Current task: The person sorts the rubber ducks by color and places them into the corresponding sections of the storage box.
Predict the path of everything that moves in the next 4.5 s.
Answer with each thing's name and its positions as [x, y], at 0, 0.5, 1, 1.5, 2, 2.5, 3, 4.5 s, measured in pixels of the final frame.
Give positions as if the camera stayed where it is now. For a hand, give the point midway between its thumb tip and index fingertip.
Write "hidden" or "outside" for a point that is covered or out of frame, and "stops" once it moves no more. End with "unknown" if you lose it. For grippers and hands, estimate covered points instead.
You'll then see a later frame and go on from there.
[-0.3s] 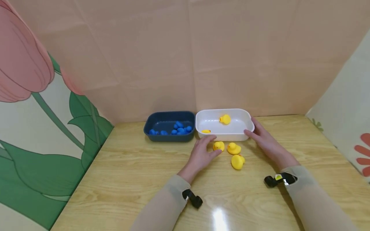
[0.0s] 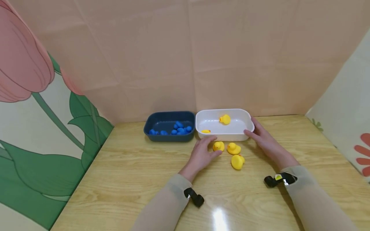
yellow rubber duck: [219, 146] [218, 147] [218, 147] [219, 147] [220, 146] [220, 139] [216, 131] [232, 129]
left hand: [226, 144] [227, 145] [227, 146] [227, 146] [229, 145] [229, 139] [225, 131] [219, 121]

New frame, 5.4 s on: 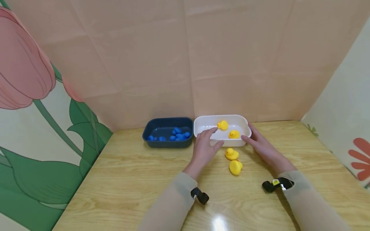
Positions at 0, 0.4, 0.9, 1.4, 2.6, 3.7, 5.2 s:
yellow rubber duck: [236, 167] [236, 167] [236, 167] [236, 167] [236, 167] [236, 167] [218, 135]

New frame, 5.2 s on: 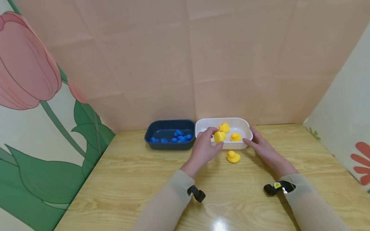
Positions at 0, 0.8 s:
yellow rubber duck: [219, 137] [213, 130]
left hand: [228, 137] [222, 129]

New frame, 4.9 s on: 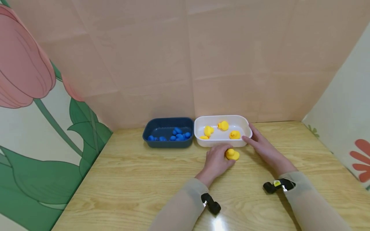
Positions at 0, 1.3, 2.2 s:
yellow rubber duck: [232, 155] [231, 150] [218, 134]
left hand: [241, 154] [239, 149] [226, 132]

